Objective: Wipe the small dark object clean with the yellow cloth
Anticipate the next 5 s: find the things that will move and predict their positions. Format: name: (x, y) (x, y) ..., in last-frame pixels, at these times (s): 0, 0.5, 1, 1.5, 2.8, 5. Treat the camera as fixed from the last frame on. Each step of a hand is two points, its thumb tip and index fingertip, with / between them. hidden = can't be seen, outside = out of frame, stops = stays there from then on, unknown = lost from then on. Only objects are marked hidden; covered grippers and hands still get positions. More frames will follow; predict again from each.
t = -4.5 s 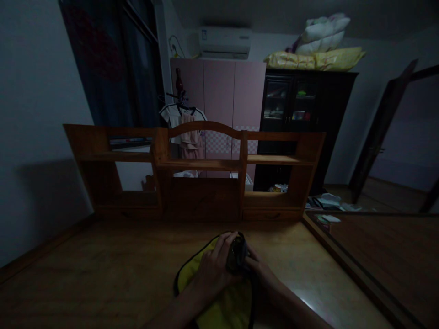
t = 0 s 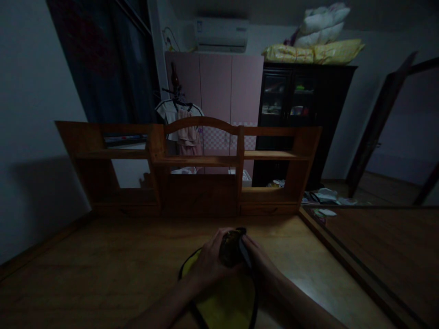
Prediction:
small dark glossy round object: (230, 249) (232, 253) (232, 253) (232, 252) (233, 253) (225, 240)
left hand: (241, 264)/(235, 232) (241, 270)/(238, 236) (243, 271)/(239, 236) (243, 272)/(238, 235) (242, 272)/(238, 236) (234, 249)/(226, 225)

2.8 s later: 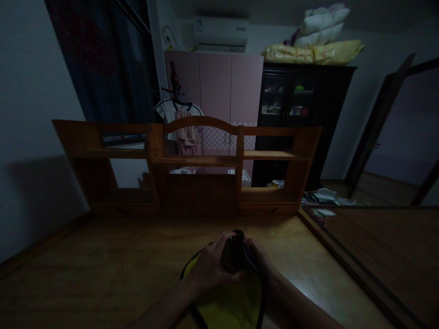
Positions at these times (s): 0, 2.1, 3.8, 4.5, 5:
small dark glossy round object: (232, 254) (225, 241) (232, 249) (235, 255) (235, 252)
left hand: (241, 273)/(238, 237) (233, 250)/(225, 225) (236, 260)/(236, 230) (235, 267)/(239, 241) (233, 265)/(239, 233)

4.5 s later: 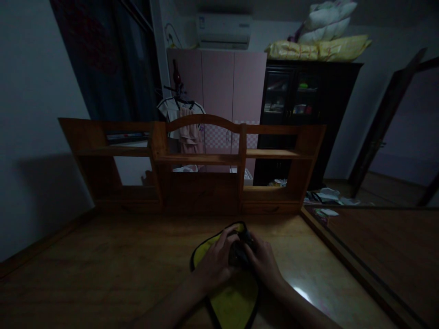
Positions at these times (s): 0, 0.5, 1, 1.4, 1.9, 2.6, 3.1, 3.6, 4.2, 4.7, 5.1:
yellow cloth with dark trim: (228, 283) (230, 282) (228, 288) (221, 287) (219, 288) (220, 288) stops
left hand: (237, 265)/(241, 239) (235, 263)/(241, 231) (241, 264)/(236, 230) (241, 265)/(238, 232) (234, 263)/(239, 229) (228, 263)/(243, 236) (232, 253)/(237, 232) (234, 257)/(235, 231) (232, 253)/(239, 228) (227, 255)/(238, 227) (230, 254)/(241, 231)
right hand: (244, 243)/(241, 239) (245, 242)/(241, 236) (241, 239)/(236, 239) (242, 250)/(236, 244) (241, 249)/(235, 242) (240, 247)/(233, 243) (240, 246)/(236, 248) (243, 245)/(237, 247) (243, 244)/(238, 245) (242, 243)/(237, 246) (243, 242)/(238, 238)

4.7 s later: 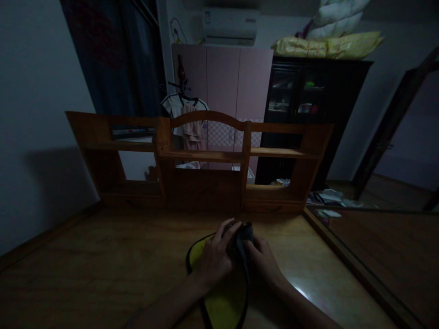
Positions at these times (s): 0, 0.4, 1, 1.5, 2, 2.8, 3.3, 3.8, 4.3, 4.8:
yellow cloth with dark trim: (223, 286) (224, 285) (222, 279) (223, 270) (225, 272) (224, 279) (227, 284) stops
left hand: (229, 252)/(241, 224) (232, 251)/(243, 228) (229, 256)/(245, 230) (236, 251)/(255, 242) (235, 252)/(254, 242) (241, 261)/(232, 218) (242, 271)/(245, 229) (243, 264)/(243, 227) (243, 268)/(245, 230) (242, 272)/(247, 232)
right hand: (245, 241)/(240, 243) (245, 239)/(240, 235) (242, 240)/(237, 231) (245, 244)/(241, 231) (247, 244)/(242, 237) (246, 246)/(244, 226) (246, 246)/(242, 241) (247, 242)/(240, 235) (244, 248)/(242, 231) (248, 245)/(242, 242)

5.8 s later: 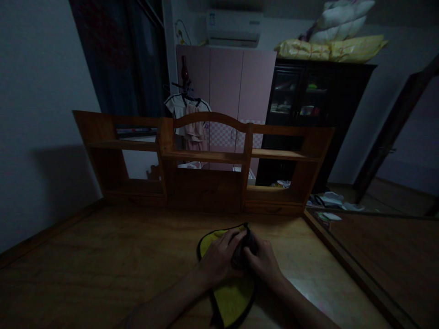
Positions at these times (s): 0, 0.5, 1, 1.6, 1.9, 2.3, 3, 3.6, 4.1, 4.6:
yellow cloth with dark trim: (228, 282) (227, 284) (228, 283) (228, 283) (228, 283) (228, 283) (227, 284) (225, 286) (223, 288) (220, 287)

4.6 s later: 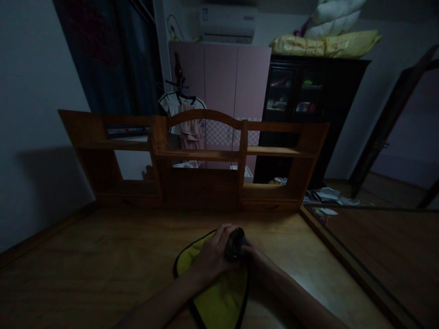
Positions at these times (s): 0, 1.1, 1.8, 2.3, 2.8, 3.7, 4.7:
yellow cloth with dark trim: (217, 287) (224, 282) (220, 279) (221, 281) (224, 284) (220, 284) (220, 285)
left hand: (238, 262)/(239, 228) (239, 269)/(239, 229) (239, 262)/(238, 226) (236, 266)/(241, 230) (239, 267)/(241, 230) (236, 258)/(231, 223) (234, 260)/(238, 228)
right hand: (237, 251)/(231, 238) (243, 245)/(237, 232) (241, 246)/(236, 231) (239, 245)/(238, 227) (241, 241)/(235, 237) (239, 242)/(232, 236) (237, 248)/(233, 237)

